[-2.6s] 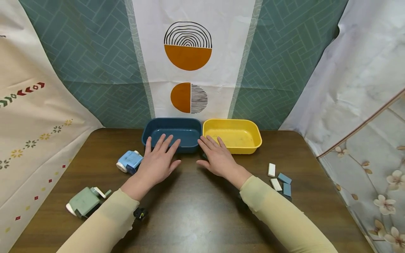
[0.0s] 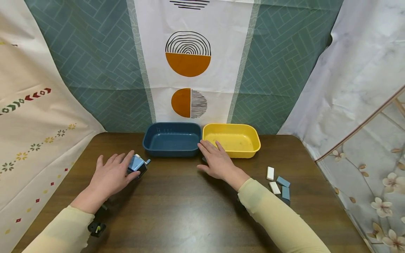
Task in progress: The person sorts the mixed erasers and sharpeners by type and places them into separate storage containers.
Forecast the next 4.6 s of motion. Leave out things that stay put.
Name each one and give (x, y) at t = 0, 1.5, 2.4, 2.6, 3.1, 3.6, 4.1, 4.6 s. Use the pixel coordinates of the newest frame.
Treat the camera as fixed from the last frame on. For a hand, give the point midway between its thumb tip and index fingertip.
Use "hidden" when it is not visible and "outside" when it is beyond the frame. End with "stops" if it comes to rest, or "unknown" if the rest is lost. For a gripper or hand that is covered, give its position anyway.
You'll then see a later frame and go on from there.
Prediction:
blue crank pencil sharpener: (134, 164) (133, 164) (130, 163) (130, 161) (132, 156) (135, 150) (141, 142) (149, 138)
left hand: (134, 163) (134, 164) (130, 160) (130, 158) (130, 153) (132, 148) (138, 141) (147, 135)

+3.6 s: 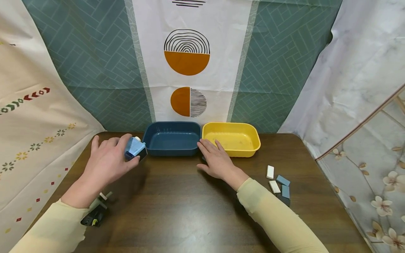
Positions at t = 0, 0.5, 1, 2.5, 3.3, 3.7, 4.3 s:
blue crank pencil sharpener: (134, 149) (140, 142) (148, 137) (160, 135) stops
left hand: (131, 148) (137, 141) (146, 135) (159, 133) stops

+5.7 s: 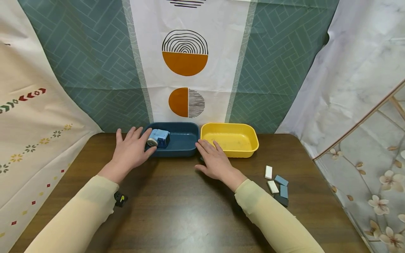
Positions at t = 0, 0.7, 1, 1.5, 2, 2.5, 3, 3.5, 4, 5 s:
left hand: (150, 138) (140, 144) (135, 148) (128, 153) (122, 160) (116, 167) (111, 174) (108, 181) (105, 188) (99, 197)

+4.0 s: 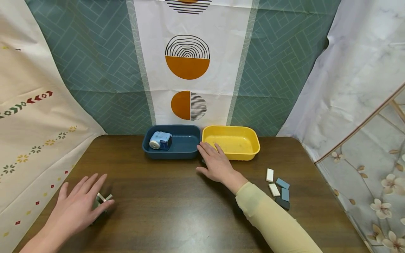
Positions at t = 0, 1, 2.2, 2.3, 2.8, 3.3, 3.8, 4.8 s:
green crank pencil sharpener: (90, 207) (90, 207) (90, 207) (90, 207) (91, 205) (95, 201) (102, 192) (115, 173)
left hand: (108, 189) (101, 197) (98, 201) (98, 201) (98, 201) (100, 197) (108, 187) (120, 168)

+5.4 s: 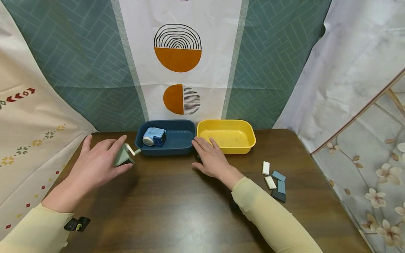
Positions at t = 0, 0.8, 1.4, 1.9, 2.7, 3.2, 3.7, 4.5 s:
green crank pencil sharpener: (120, 157) (138, 140) (155, 133) (166, 131) (174, 134) (176, 136) stops
left hand: (125, 152) (143, 137) (158, 130) (168, 129) (177, 132) (179, 135) (179, 134) (175, 136)

